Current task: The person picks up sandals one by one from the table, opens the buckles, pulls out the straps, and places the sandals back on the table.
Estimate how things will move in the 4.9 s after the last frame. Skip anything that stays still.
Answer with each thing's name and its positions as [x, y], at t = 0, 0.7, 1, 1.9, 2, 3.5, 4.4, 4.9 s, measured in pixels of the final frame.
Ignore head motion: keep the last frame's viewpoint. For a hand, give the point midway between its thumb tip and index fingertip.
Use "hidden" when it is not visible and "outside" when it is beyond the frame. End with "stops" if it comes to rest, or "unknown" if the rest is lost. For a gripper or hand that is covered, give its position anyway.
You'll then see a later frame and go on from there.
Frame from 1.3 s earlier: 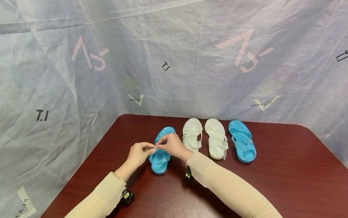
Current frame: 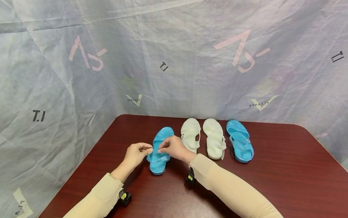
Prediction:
blue sandal: [160, 151] [160, 151] [160, 151] [160, 151] [160, 151] [161, 149] [162, 146] [163, 145]
right hand: [159, 151] [166, 136] [165, 137] [168, 142] [169, 144] [166, 157] [167, 152] unknown

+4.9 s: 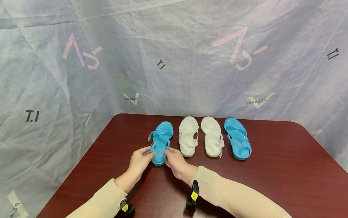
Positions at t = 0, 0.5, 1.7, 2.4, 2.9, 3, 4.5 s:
blue sandal: [161, 144] [162, 142] [162, 138] [163, 135] stops
left hand: [153, 150] [154, 148] [155, 143] [157, 140] [157, 139] [158, 138] [156, 135]

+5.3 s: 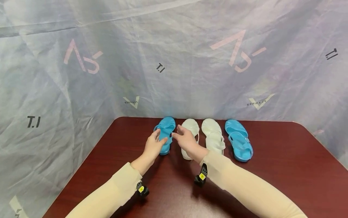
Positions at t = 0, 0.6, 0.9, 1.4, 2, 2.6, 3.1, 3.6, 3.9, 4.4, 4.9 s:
white sandal: [191, 136] [191, 136] [191, 136] [189, 139] [188, 139] [189, 141] [189, 144] [189, 147] [189, 148] [189, 150] [190, 151]
left hand: [164, 133] [177, 132] [182, 135] [184, 139] [184, 141] [184, 143] [184, 146] [185, 149] [184, 151] [184, 153] [184, 154]
right hand: [176, 128] [191, 125] [195, 127] [198, 137] [196, 142] [197, 144] [197, 147] [197, 150] [197, 152] stops

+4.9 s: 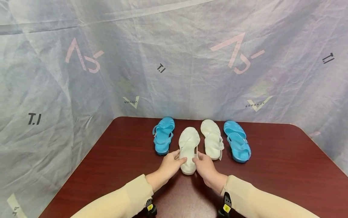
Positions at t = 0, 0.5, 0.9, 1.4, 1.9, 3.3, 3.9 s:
white sandal: [189, 151] [188, 152] [188, 152] [189, 152] [189, 153] [189, 159] [189, 161]
left hand: [183, 154] [183, 155] [183, 155] [183, 156] [183, 157] [183, 162] [183, 165]

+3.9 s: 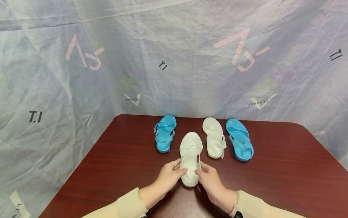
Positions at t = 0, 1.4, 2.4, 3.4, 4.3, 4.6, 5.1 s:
right hand: [198, 166] [183, 158] [186, 162] stops

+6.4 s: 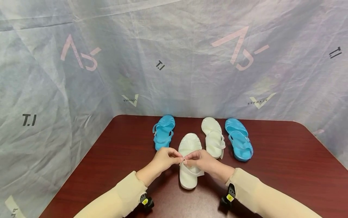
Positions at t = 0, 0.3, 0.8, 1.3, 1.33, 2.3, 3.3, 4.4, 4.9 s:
right hand: [184, 162] [183, 163] [183, 164] [183, 164] [183, 164] [183, 163] [183, 163] [187, 159] [186, 151]

